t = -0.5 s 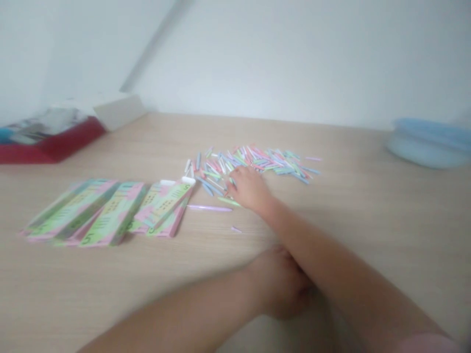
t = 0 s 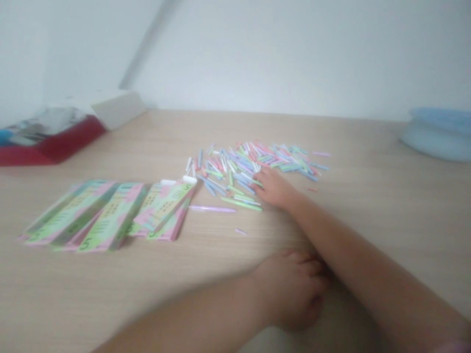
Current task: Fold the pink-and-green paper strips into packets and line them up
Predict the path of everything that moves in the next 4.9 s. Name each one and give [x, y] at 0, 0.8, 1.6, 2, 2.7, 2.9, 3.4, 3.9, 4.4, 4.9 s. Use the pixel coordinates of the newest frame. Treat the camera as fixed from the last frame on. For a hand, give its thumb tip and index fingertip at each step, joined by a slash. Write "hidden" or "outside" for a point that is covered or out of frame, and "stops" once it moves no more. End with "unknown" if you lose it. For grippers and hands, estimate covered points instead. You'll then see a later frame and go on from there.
short green pen tube: hidden hidden [303, 257] [302, 259] [302, 259] [303, 259] [303, 259] [302, 257] [289, 247] [286, 245]
green pen barrel: hidden hidden hidden hidden hidden hidden hidden [287, 189] [306, 243] [310, 246]
left hand: [327, 305]/[328, 285] [292, 252]/[302, 227] [307, 264]/[296, 261] [304, 266]/[296, 263] [304, 267]/[296, 264] [305, 268]/[296, 264] [306, 267]/[296, 264] [305, 264]/[296, 261] [297, 253]/[291, 250] [283, 249]/[288, 240]
right hand: [252, 186]/[252, 182] [298, 244]/[291, 239] [276, 184]/[282, 168] [278, 188]/[273, 176] [278, 170]/[273, 168] [274, 170]/[267, 167] [272, 168]/[269, 167] [292, 195]/[282, 184] [312, 248]/[303, 246] [315, 250]/[308, 249]

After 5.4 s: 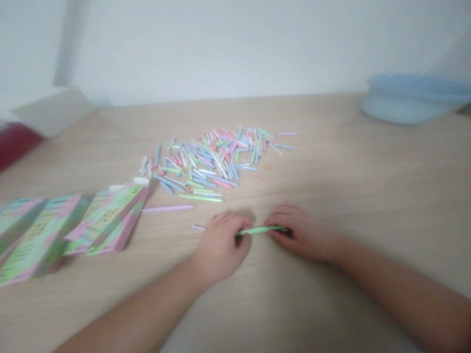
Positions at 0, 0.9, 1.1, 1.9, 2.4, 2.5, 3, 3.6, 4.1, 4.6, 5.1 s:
short green pen tube: [246, 231] [241, 222] [236, 220] [213, 214] stops
green pen barrel: [268, 228] [271, 223] [270, 222] [271, 215] [266, 215] [265, 215] [260, 214] stops
left hand: [245, 235]/[251, 230] [238, 226]/[244, 218] [235, 222]/[244, 209] [244, 234]/[247, 230] [259, 242]/[254, 237] [260, 242]/[255, 237] [260, 240]/[257, 235] [262, 239]/[257, 235] [260, 238]/[257, 234] [261, 239]/[256, 234] [246, 221]/[244, 207]
right hand: [272, 233]/[266, 232] [272, 226]/[265, 225] [272, 226]/[263, 224] [274, 219]/[268, 214] [219, 190]/[215, 192] [215, 186]/[212, 188] [214, 184]/[214, 185] [210, 181]/[215, 184] [209, 184]/[214, 189] [211, 185]/[216, 188] [253, 194]/[249, 195]

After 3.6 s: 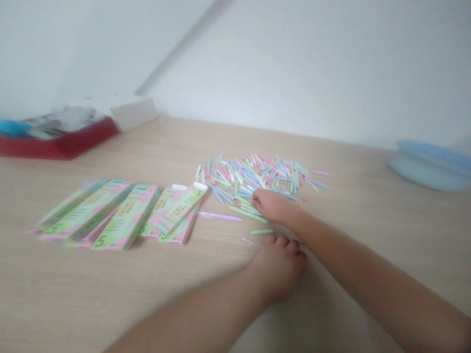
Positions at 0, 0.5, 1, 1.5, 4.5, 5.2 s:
left hand: [306, 268]/[297, 263] [304, 266]/[298, 262] [305, 268]/[297, 261] [300, 246]/[299, 232] unknown
right hand: [255, 200]/[256, 203] [255, 203]/[256, 208] [255, 203]/[257, 207] [306, 223]/[299, 222] [274, 199]/[269, 201] [305, 260]/[298, 245]

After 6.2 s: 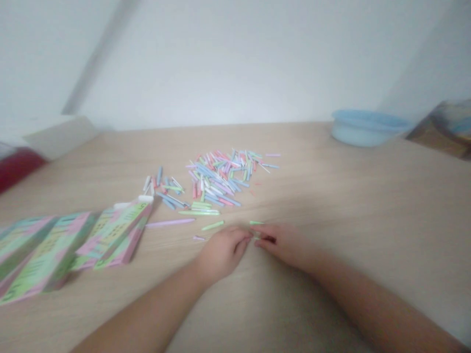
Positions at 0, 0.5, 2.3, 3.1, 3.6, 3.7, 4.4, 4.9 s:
small green pen clip: [255, 236] [255, 241] hidden [245, 234] stops
left hand: [248, 241]/[255, 241] [249, 244]/[255, 246] [244, 238]/[243, 242] [236, 228]/[236, 218] [218, 228]/[222, 229] [218, 227]/[222, 227] [258, 275]/[252, 266] [259, 271]/[254, 264]
right hand: [258, 242]/[247, 232] [254, 245]/[244, 230] [298, 236]/[292, 229] [272, 237]/[268, 227] [273, 236]/[269, 226] [273, 236]/[268, 226] [220, 209]/[219, 213] [215, 206]/[215, 208]

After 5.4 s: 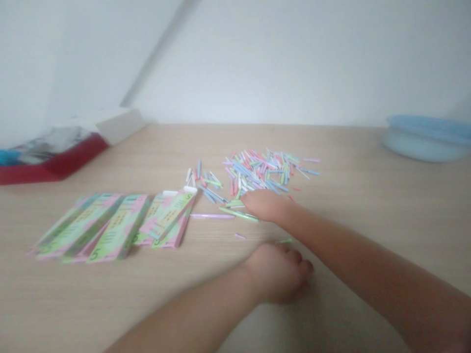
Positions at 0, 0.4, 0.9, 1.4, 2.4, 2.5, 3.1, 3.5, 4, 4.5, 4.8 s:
short green pen tube: hidden hidden hidden hidden hidden hidden [288, 240] [288, 251] [277, 244] [275, 239] [274, 239]
white pen refill: hidden hidden [226, 188] [221, 190] [223, 191] [223, 192] [287, 206] [301, 233] [303, 234] [303, 242] [304, 240]
left hand: [304, 282]/[299, 274] [307, 283]/[300, 274] [303, 277]/[298, 266] [299, 267]/[295, 259] [300, 270]/[296, 262] [299, 269]/[295, 262] [299, 248]/[291, 233] [301, 254]/[307, 247] [293, 244]/[290, 246] [286, 237]/[286, 238] [286, 237]/[286, 238]
right hand: [252, 205]/[249, 207] [254, 211]/[252, 209] [230, 194]/[232, 196] [228, 200]/[228, 197] [231, 199]/[231, 199] [231, 202]/[231, 201] [282, 215]/[293, 226] [300, 247]/[301, 253] [309, 235]/[307, 251] [311, 244]/[323, 259] [313, 243]/[327, 260]

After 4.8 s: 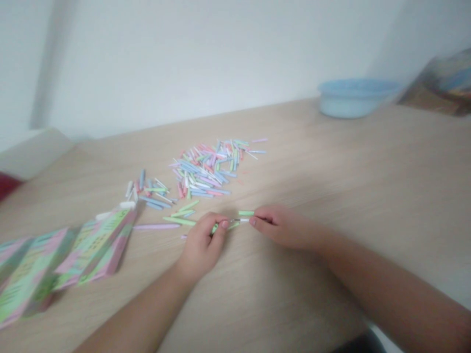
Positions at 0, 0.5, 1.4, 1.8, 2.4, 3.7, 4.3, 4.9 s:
short green pen tube: [216, 228] [216, 228] [216, 228] [216, 229] [218, 229] hidden hidden [224, 248]
small green pen clip: [233, 227] [233, 227] [233, 227] [233, 227] [233, 227] [234, 233] [234, 238] [229, 234]
left hand: [226, 223]/[229, 224] [227, 224]/[230, 225] [228, 224]/[230, 224] [229, 224]/[231, 224] [230, 225]/[233, 226] [226, 233]/[227, 231] [227, 231]/[227, 233] [222, 229]/[228, 228]
right hand: [250, 221]/[266, 231] [252, 221]/[267, 231] [253, 221]/[268, 232] [253, 222]/[268, 232] [253, 222]/[266, 232] [245, 240]/[248, 242] [237, 247]/[242, 238] [233, 237]/[239, 238]

